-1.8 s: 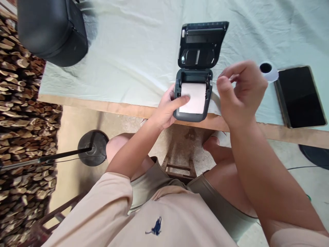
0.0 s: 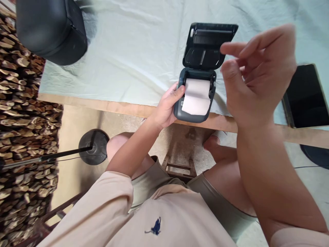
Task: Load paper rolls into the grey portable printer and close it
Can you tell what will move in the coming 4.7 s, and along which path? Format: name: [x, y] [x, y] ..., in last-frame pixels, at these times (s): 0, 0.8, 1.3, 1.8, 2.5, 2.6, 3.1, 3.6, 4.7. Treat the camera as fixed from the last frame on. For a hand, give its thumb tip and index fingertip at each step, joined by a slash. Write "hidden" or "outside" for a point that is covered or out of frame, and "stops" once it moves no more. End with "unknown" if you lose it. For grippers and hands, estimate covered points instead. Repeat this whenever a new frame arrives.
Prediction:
grey portable printer: [196, 93] [193, 91] [194, 91] [194, 91] [193, 97] [192, 96] [189, 93] [196, 95] [190, 94]
white paper roll with narrow core: [197, 91] [238, 73] [223, 88] [215, 119] stops
white paper roll with wide core: [271, 69] [271, 69] [271, 69] [265, 71] [201, 82] [199, 81] [187, 91] [195, 106] [186, 108]
left hand: [185, 83]/[194, 83] [178, 81]/[192, 83] [178, 83]/[191, 86] [180, 82]/[194, 83] [185, 83]/[192, 85] [184, 83]/[191, 84] [174, 80]/[187, 87] [195, 100]/[192, 85] [174, 83]/[189, 86]
right hand: [229, 60]/[231, 62] [231, 74]/[236, 69] [229, 91]/[240, 69] [248, 75]/[273, 54] [200, 88]/[198, 74] [199, 86]/[197, 77] [188, 101]/[188, 98] [249, 50]/[235, 32] [191, 100]/[191, 69]

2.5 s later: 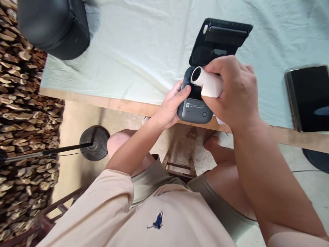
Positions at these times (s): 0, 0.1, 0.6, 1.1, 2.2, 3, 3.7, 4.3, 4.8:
grey portable printer: [197, 96] [196, 95] [193, 92] [201, 95] [195, 93] [201, 97] [201, 93] [200, 90] [198, 89]
white paper roll with narrow core: [220, 120] [220, 120] [220, 120] [220, 120] [220, 120] [220, 120] [220, 120] [224, 104] [223, 109]
white paper roll with wide core: [207, 81] [205, 80] [192, 90] [199, 106] [190, 108] [206, 97] [262, 66] [256, 77] [256, 77]
left hand: [190, 82]/[197, 83] [189, 81]/[196, 83] [179, 79]/[191, 85] [200, 100]/[197, 84] [178, 81]/[193, 85] [197, 86]/[205, 87] [189, 80]/[201, 85] [185, 77]/[201, 79] [178, 77]/[192, 69]
right hand: [205, 88]/[204, 73] [204, 85]/[203, 76] [193, 101]/[193, 98] [262, 48]/[248, 28] [196, 100]/[197, 67] [205, 98]/[204, 88] [263, 68]/[271, 54] [221, 103]/[223, 91] [213, 116]/[211, 102]

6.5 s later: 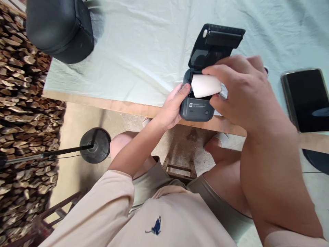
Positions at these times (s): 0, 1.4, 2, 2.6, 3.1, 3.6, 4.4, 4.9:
white paper roll with narrow core: [206, 85] [208, 85] [216, 81] [212, 77] [198, 88] [202, 95] [192, 114] [193, 110]
left hand: [189, 81]/[198, 84] [189, 80]/[198, 85] [191, 84]/[200, 86] [187, 80]/[197, 85] [190, 83]/[198, 86] [201, 105]/[197, 83] [187, 88]/[196, 88] [176, 82]/[188, 86]
right hand: [221, 95]/[203, 76] [211, 94]/[209, 77] [217, 93]/[213, 73] [220, 86]/[215, 69] [218, 98]/[201, 94] unknown

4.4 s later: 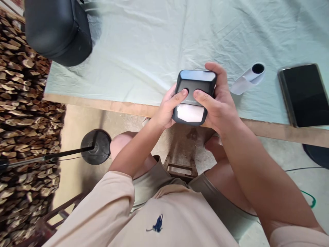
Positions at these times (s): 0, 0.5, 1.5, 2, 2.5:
white paper roll with narrow core: [190, 113] [191, 108] [200, 92] [226, 69] [230, 92]
left hand: [185, 86]/[194, 86] [174, 81]/[185, 85] [188, 82]/[197, 85] [184, 80]/[194, 85] [182, 79]/[192, 83]

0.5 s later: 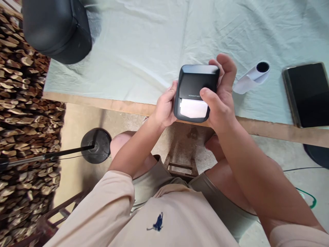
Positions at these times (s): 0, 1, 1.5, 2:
white paper roll with narrow core: [193, 108] [202, 91] [232, 67] [233, 91]
left hand: [176, 80]/[188, 84] [191, 80]/[199, 84] [186, 78]/[196, 84] [185, 77]/[194, 81]

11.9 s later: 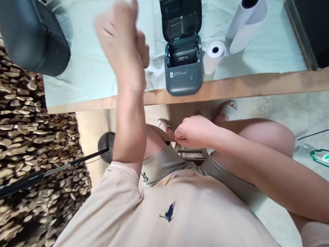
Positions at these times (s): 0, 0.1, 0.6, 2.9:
left hand: outside/[133, 46] outside/[134, 48] [129, 18]/[138, 66] [157, 32]/[169, 39]
right hand: [178, 137]/[187, 141] [179, 132]/[196, 137] [212, 62]/[219, 32] unknown

